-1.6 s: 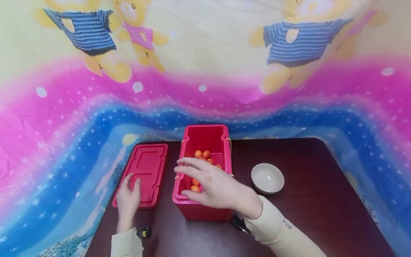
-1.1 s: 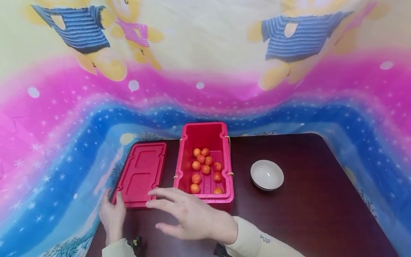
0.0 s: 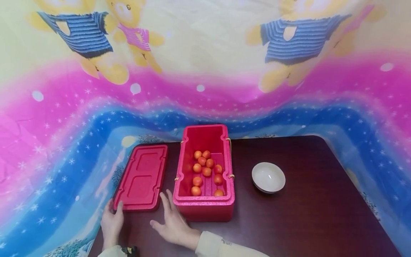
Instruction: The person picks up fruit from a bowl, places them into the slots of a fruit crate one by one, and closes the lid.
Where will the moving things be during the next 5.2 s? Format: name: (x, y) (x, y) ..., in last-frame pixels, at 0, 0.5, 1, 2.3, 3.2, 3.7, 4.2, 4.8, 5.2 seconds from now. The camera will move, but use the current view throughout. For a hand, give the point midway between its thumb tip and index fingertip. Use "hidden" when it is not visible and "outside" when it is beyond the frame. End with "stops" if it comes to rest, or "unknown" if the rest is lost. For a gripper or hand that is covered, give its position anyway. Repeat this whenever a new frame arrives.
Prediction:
red foam crate lid: (142, 176) (143, 175) (148, 181) (142, 187) (118, 171) (134, 160) (157, 151) (181, 147) (196, 141)
left hand: (115, 200) (118, 202) (121, 206) (108, 211) (61, 209) (81, 193) (109, 178) (142, 164) (162, 159)
right hand: (156, 208) (161, 204) (164, 207) (153, 208) (137, 206) (155, 192) (185, 175) (219, 149) (233, 145)

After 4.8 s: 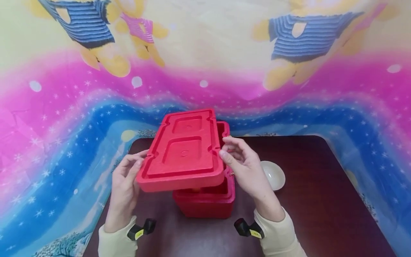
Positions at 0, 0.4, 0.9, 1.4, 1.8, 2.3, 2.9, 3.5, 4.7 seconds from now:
red foam crate lid: (185, 144) (200, 138) (207, 137) (206, 132) (205, 122) (203, 112) (204, 145) (205, 152) (205, 153)
left hand: (144, 160) (164, 155) (176, 147) (177, 146) (175, 143) (171, 143) (169, 145) (176, 148) (181, 154)
right hand: (223, 147) (237, 143) (240, 142) (238, 142) (240, 137) (246, 135) (247, 135) (236, 142) (233, 151)

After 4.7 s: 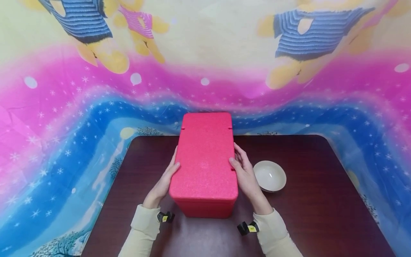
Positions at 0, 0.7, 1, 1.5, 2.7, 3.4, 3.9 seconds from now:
left hand: (180, 154) (180, 158) (180, 156) (179, 152) (185, 122) (185, 125) (180, 163)
right hand: (234, 151) (234, 153) (234, 152) (234, 150) (230, 119) (231, 123) (234, 161)

